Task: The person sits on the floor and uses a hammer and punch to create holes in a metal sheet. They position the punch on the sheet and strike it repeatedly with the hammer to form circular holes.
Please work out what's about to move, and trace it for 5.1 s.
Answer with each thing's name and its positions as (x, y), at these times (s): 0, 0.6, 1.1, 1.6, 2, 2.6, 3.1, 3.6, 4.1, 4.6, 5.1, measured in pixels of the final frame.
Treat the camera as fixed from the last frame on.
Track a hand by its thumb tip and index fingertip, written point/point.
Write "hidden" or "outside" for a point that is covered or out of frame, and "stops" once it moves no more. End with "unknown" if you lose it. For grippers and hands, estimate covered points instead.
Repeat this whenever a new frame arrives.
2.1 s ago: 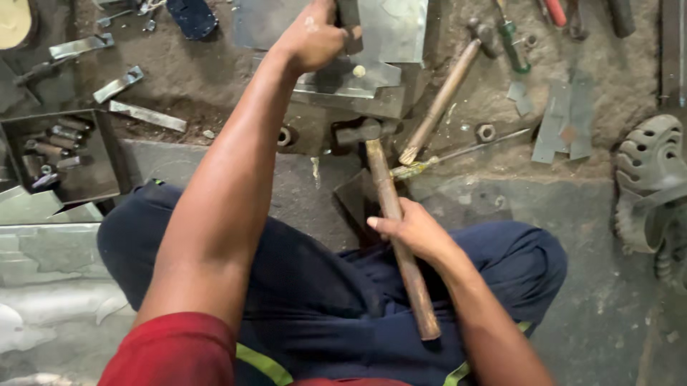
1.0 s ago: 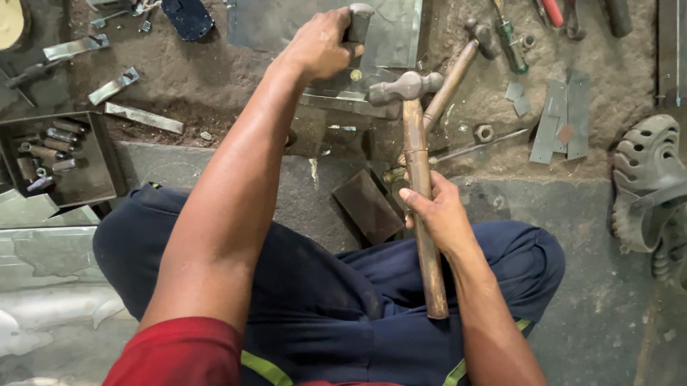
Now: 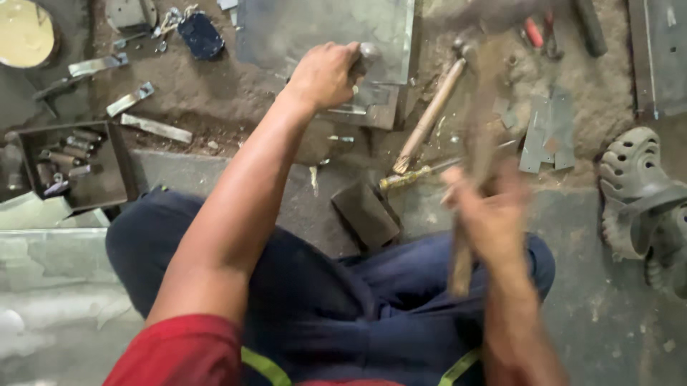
large ball-peen hammer with wooden handle: (479, 139) (475, 154) (656, 162) (540, 144) (463, 155) (455, 167) (480, 161) (434, 162) (617, 138) (477, 151) (530, 100)
steel punch: (362, 62) (351, 57) (359, 56) (339, 33) (373, 58) (349, 43) (355, 50) (346, 60) (351, 58) (328, 56) (341, 66)
left hand: (355, 74)/(350, 61) (353, 68)/(345, 54) (352, 73)/(346, 63) (348, 54)/(331, 43) (359, 75)/(357, 61) (356, 62)/(340, 51) (360, 69)/(345, 60) (348, 69)/(338, 64) (347, 69)/(338, 66) (340, 67)/(330, 69) (349, 75)/(334, 77)
right hand: (452, 174)/(468, 159) (446, 181)/(459, 164) (645, 129)/(666, 115) (492, 175)/(508, 153) (441, 178)/(449, 163) (431, 184)/(439, 171) (450, 185)/(462, 176) (417, 177)/(426, 169) (559, 151)/(590, 127) (449, 179)/(456, 165) (466, 131)/(490, 95)

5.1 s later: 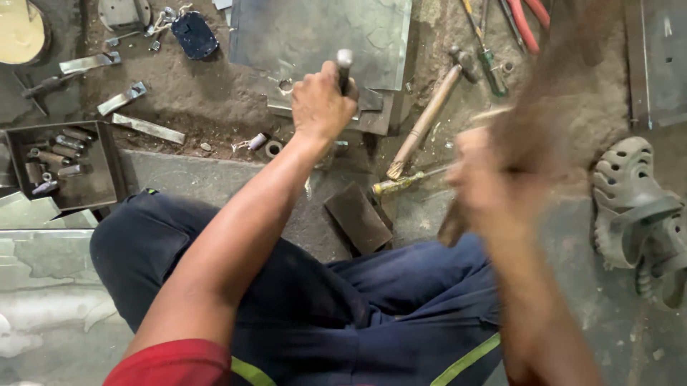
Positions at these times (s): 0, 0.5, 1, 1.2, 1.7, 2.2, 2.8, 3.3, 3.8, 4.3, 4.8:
large ball-peen hammer with wooden handle: (531, 113) (464, 194) (465, 196) (459, 198) (430, 135) (501, 129) (449, 149) (515, 129) (586, 106) (497, 141) (585, 120)
steel punch: (342, 71) (317, 63) (334, 63) (338, 59) (350, 72) (349, 62) (346, 65) (346, 63) (359, 65) (345, 66) (355, 66)
left hand: (350, 80)/(334, 82) (337, 65)/(329, 72) (354, 63)/(339, 72) (363, 66)/(339, 70) (369, 80)/(338, 74) (366, 72)/(347, 67) (364, 77)/(354, 69) (358, 73)/(351, 75) (368, 87)/(353, 74) (353, 74)/(345, 68) (362, 85)/(350, 71)
right hand: (468, 141)/(492, 106) (441, 210)/(446, 203) (445, 214)/(448, 206) (438, 213)/(443, 206) (420, 158)/(435, 146) (473, 164)/(480, 159) (433, 175)/(441, 157) (483, 162)/(490, 151) (524, 120)/(538, 103) (473, 167)/(477, 156) (541, 138)/(544, 139)

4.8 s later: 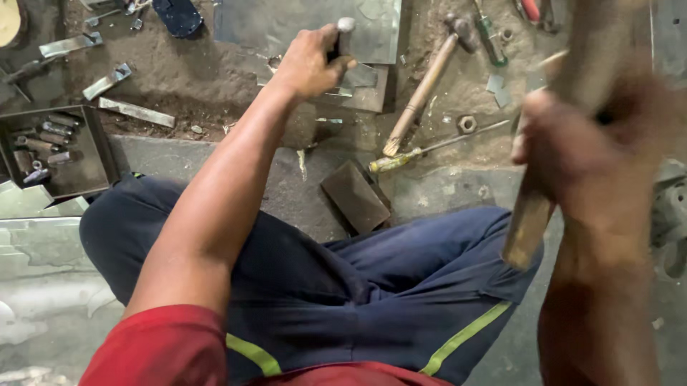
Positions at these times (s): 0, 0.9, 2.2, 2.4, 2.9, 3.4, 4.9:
large ball-peen hammer with wooden handle: (580, 80) (476, 144) (506, 114) (560, 104) (450, 147) (438, 154) (456, 131)
steel punch: (343, 39) (342, 36) (343, 42) (351, 50) (309, 31) (308, 41) (315, 38)
left hand: (352, 59)/(338, 45) (345, 49)/(335, 44) (336, 59)/(329, 53) (334, 66)/(332, 55) (317, 38)/(315, 26) (319, 45)/(313, 50) (330, 44)/(310, 43)
right hand: (533, 102)/(537, 104) (454, 166)/(461, 163) (478, 153)/(484, 139) (486, 134)/(494, 124) (428, 168)/(430, 160) (419, 175)/(422, 166) (436, 154)/(443, 148)

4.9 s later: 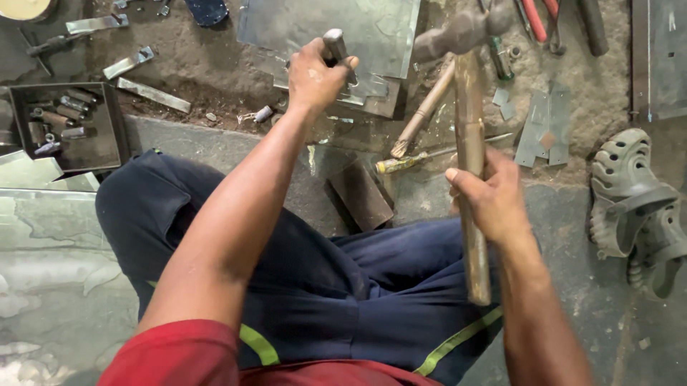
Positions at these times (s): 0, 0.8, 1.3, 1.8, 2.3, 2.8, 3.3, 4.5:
large ball-peen hammer with wooden handle: (471, 150) (493, 164) (486, 177) (607, 148) (494, 144) (545, 133) (418, 172) (457, 162)
steel punch: (340, 54) (344, 64) (365, 59) (372, 69) (362, 59) (370, 72) (344, 40) (311, 158)
notched metal sheet with holes: (327, 25) (327, 25) (327, 25) (327, 25) (327, 25) (327, 25) (327, 25) outside
left hand: (354, 60)/(335, 57) (347, 67)/(344, 63) (356, 73)/(354, 62) (359, 79)/(358, 69) (356, 69)/(352, 58) (345, 84)/(355, 69) (344, 41)/(341, 25) outside
right hand: (450, 171)/(457, 165) (470, 181)/(478, 175) (466, 200)/(474, 199) (553, 177)/(561, 168) (465, 176)/(469, 169) (503, 164)/(514, 151) (403, 168)/(407, 167) (449, 155)/(444, 155)

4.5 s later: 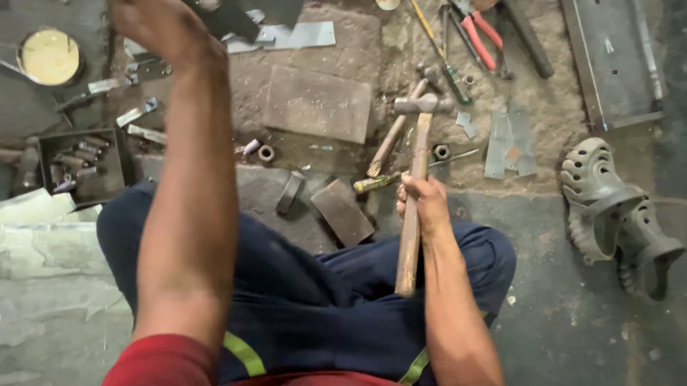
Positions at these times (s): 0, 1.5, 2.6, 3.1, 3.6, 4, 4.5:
large ball-peen hammer with wooden handle: (416, 184) (326, 112) (332, 133) (349, 112) (318, 126) (323, 104) (324, 120)
notched metal sheet with holes: (249, 15) (253, 63) (266, 64) (275, 60) (290, 55) (283, 53) (288, 85)
left hand: outside (271, 88)/(264, 96) (275, 93)/(264, 103) (274, 97)/(264, 109) (285, 102)/(274, 118) (282, 95)/(263, 105) (279, 93)/(261, 101)
right hand: (408, 179)/(405, 180) (315, 125)/(328, 122) (321, 139)/(338, 139) (341, 126)/(348, 126) (308, 128)/(324, 125) (309, 112)/(322, 114) (312, 122)/(326, 122)

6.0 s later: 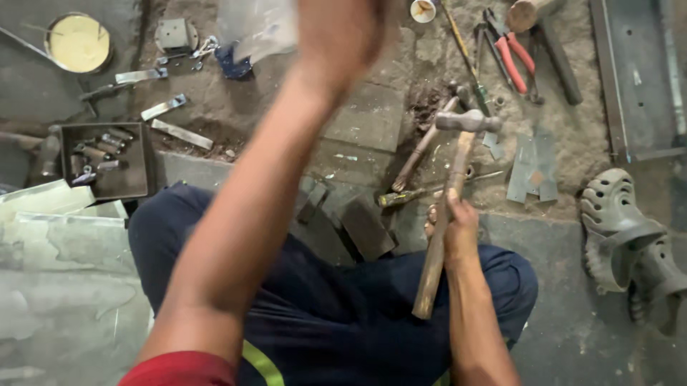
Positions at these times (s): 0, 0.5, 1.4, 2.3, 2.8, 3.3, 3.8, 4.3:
large ball-peen hammer with wooden handle: (449, 204) (427, 202) (380, 173) (382, 153) (397, 161) (424, 193) (417, 190) (417, 190)
notched metal sheet with holes: (274, 24) (283, 54) (275, 70) (289, 59) (293, 59) (297, 67) stops
small pale purple cylinder: (264, 152) (264, 152) (264, 152) (264, 152) (264, 152) (292, 156) (318, 160) (343, 164)
left hand: (392, 33)/(382, 7) (358, 180)/(326, 127) (323, 128)/(329, 157) (324, 125)/(333, 149) (332, 124)/(337, 149) (271, 153)/(249, 152) (271, 152)/(247, 154) (327, 136)/(316, 142)
right hand: (452, 191)/(441, 198) (422, 187)/(417, 195) (363, 173)/(372, 169) (372, 160)/(383, 143) (384, 159)/(387, 164) (440, 168)/(434, 183) (410, 179)/(412, 174) (346, 175)/(341, 163)

